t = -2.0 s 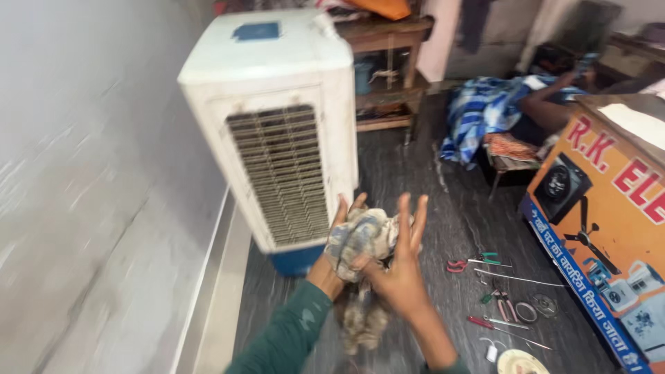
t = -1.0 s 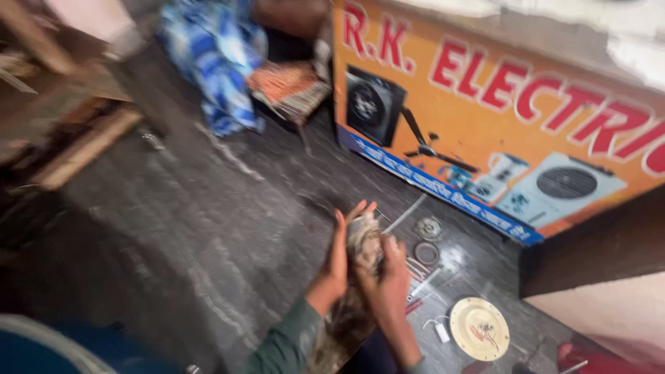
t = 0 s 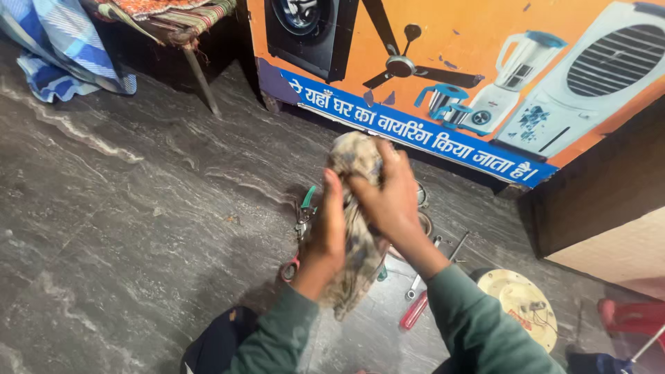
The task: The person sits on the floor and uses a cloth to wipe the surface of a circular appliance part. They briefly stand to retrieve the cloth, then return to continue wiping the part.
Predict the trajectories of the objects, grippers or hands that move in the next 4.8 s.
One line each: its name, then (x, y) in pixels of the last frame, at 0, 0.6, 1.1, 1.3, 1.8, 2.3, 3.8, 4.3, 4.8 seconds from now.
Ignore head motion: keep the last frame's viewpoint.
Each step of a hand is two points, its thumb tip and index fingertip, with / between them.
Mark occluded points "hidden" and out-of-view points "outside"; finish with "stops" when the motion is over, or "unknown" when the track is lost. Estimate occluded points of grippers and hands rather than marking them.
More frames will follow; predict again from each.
dirty beige spotted cloth: (355, 213) (347, 251) (335, 222) (332, 230) (309, 229) (311, 226) (344, 216) (351, 218) (346, 213)
left hand: (321, 172)/(340, 165) (277, 152)/(319, 131) (268, 147)/(308, 129) (263, 147)/(302, 130) (238, 145)/(279, 129) (237, 144)/(280, 130) (309, 169)/(316, 156) (323, 176)/(329, 167) (319, 177)/(319, 168)
right hand: (354, 179)/(372, 140) (335, 217)/(328, 173) (322, 205)/(319, 168) (314, 204)/(311, 167) (291, 203)/(286, 164) (290, 201)/(286, 162) (326, 180)/(342, 138) (336, 178)/(350, 136) (329, 175)/(344, 137)

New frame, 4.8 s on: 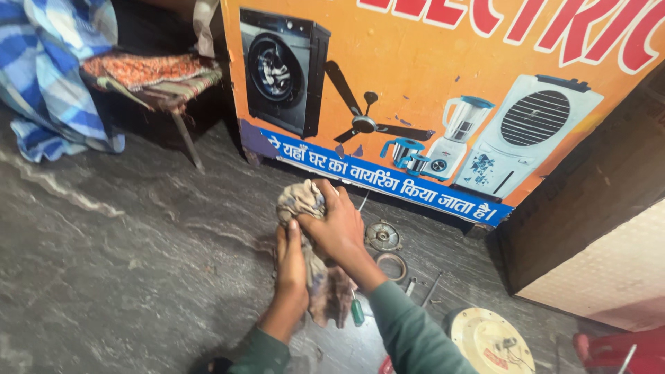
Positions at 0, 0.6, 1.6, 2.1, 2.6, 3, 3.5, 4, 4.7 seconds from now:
dirty beige spotted cloth: (316, 255) (293, 220) (371, 225) (367, 212) (490, 22) outside outside (445, 117) (347, 278)
left hand: (290, 221)/(292, 214) (257, 157)/(301, 156) (390, 160)/(391, 165) (414, 132)/(401, 139) outside outside outside (490, 76)/(450, 62) (369, 200)/(380, 202)
right hand: (298, 219)/(312, 185) (298, 181)/(313, 160) (384, 183)/(376, 182) (399, 185)/(383, 186) (525, 5)/(492, 26) outside outside (430, 145)/(434, 146) (370, 236)/(367, 222)

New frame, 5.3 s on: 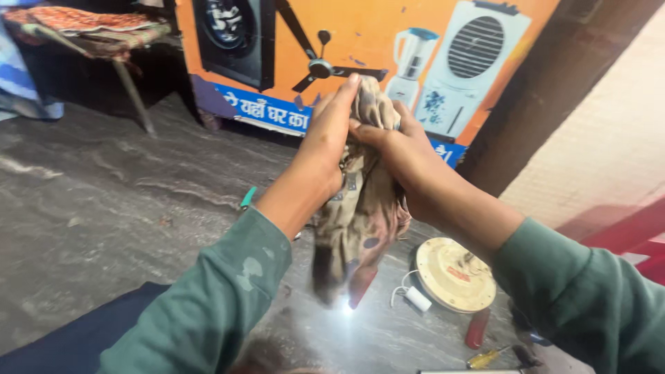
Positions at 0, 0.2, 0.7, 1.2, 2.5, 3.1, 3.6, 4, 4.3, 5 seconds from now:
dirty beige spotted cloth: (361, 192) (377, 197) (510, 271) (488, 360) (457, 350) (452, 347) (444, 346) (445, 352) (455, 342) (445, 345)
round cream fan motor housing: (455, 274) (455, 274) (455, 274) (455, 274) (440, 292) (434, 295) (431, 292) (434, 287) (434, 280) (433, 286)
left hand: (351, 84)/(370, 93) (385, 70)/(394, 90) (527, 166)/(512, 179) (538, 318)/(536, 295) (459, 260)/(443, 249) (466, 265)/(446, 247) (465, 264)/(434, 258) (465, 260)/(432, 248) (461, 257)/(446, 243) (453, 262)/(437, 242)
right hand: (360, 132)/(381, 105) (387, 127)/(402, 88) (490, 234)/(525, 189) (516, 317)/(544, 325) (427, 327)/(444, 306) (459, 318)/(475, 318) (465, 307)/(483, 302) (475, 292)/(491, 292) (460, 289)/(473, 271) (474, 298)/(496, 298)

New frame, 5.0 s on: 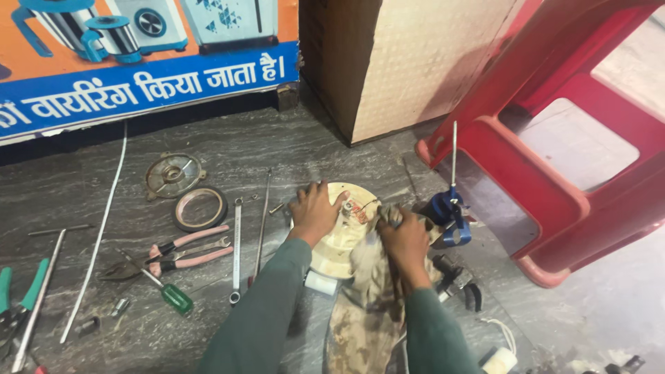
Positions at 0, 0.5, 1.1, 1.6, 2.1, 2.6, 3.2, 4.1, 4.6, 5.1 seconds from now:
dirty beige spotted cloth: (374, 286) (378, 277) (375, 286) (380, 278) (378, 282) (382, 278) (375, 294) (381, 286) (379, 293) (403, 229)
round cream fan motor housing: (339, 229) (338, 230) (343, 230) (337, 235) (340, 235) (336, 237) (339, 236) (335, 240) (334, 250) (335, 255)
left hand: (347, 193)/(322, 176) (348, 196)/(322, 182) (349, 197)/(328, 183) (354, 201)/(336, 184) (354, 203)/(339, 186) (351, 203)/(334, 188) (338, 203)/(309, 192) (328, 209)/(297, 216) (357, 212)/(334, 191) (343, 210)/(321, 209)
right hand: (381, 222)/(401, 207) (379, 208)/(394, 192) (372, 245)/(395, 230) (379, 216)/(393, 197) (379, 234)/(398, 219) (379, 208)/(395, 194) (378, 246)/(395, 228) (377, 237)/(389, 217) (374, 252)/(386, 236) (353, 196)/(360, 186)

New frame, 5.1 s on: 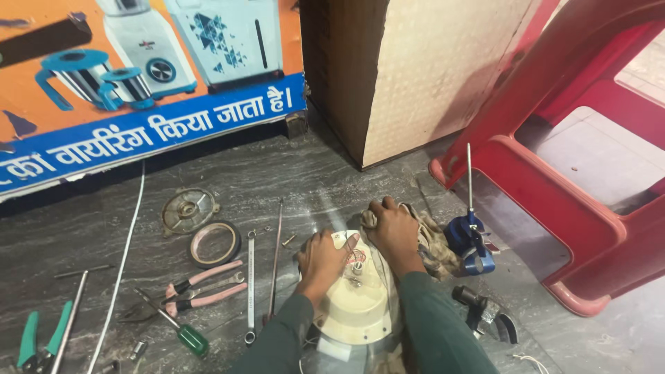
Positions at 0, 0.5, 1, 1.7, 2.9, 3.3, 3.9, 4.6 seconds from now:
dirty beige spotted cloth: (421, 255) (421, 325) (409, 290) (420, 313) (412, 325) (409, 321) (422, 291) (424, 302)
round cream fan motor housing: (351, 286) (357, 289) (354, 294) (357, 289) (356, 290) (355, 294) (358, 290) (362, 297)
left hand: (358, 236)/(335, 235) (366, 240)/(339, 238) (367, 244)/(338, 240) (369, 242)/(335, 241) (344, 247)/(315, 252) (344, 256)/(340, 240) (356, 250)/(327, 244) (380, 258)/(354, 246)
right hand: (367, 221)/(374, 210) (407, 289)/(406, 264) (379, 236)/(383, 218) (413, 285)/(422, 266) (401, 312)/(422, 286) (396, 268)/(412, 257) (389, 253)/(400, 233) (403, 259)/(413, 241)

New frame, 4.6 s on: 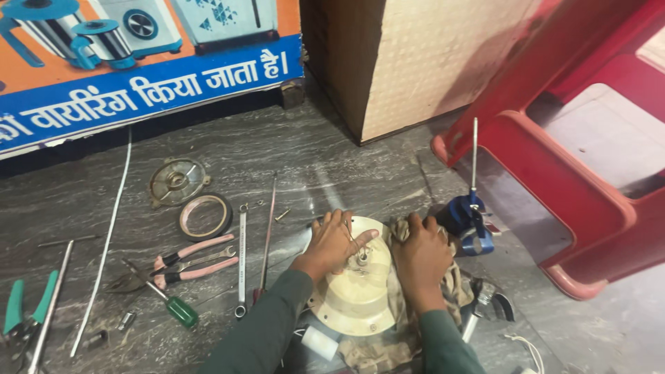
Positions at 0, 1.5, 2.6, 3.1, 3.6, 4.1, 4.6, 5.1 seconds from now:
dirty beige spotted cloth: (418, 280) (426, 257) (408, 261) (411, 287) (412, 264) (403, 271) (416, 293) (410, 246)
round cream fan motor housing: (355, 274) (360, 276) (356, 246) (357, 245) (352, 252) (351, 251) (353, 257) (354, 262)
left hand: (375, 236)/(349, 223) (369, 234)/(336, 218) (369, 203)/(337, 203) (372, 202)/(339, 197) (359, 217)/(360, 199) (363, 198)/(350, 199) (372, 205)/(359, 208) (366, 205)/(356, 207)
right hand: (399, 237)/(410, 220) (383, 220)/(391, 203) (386, 207)/(401, 197) (400, 262)/(403, 235) (388, 220)/(387, 202) (390, 217)/(395, 197) (397, 275)/(402, 253) (369, 203)/(377, 185)

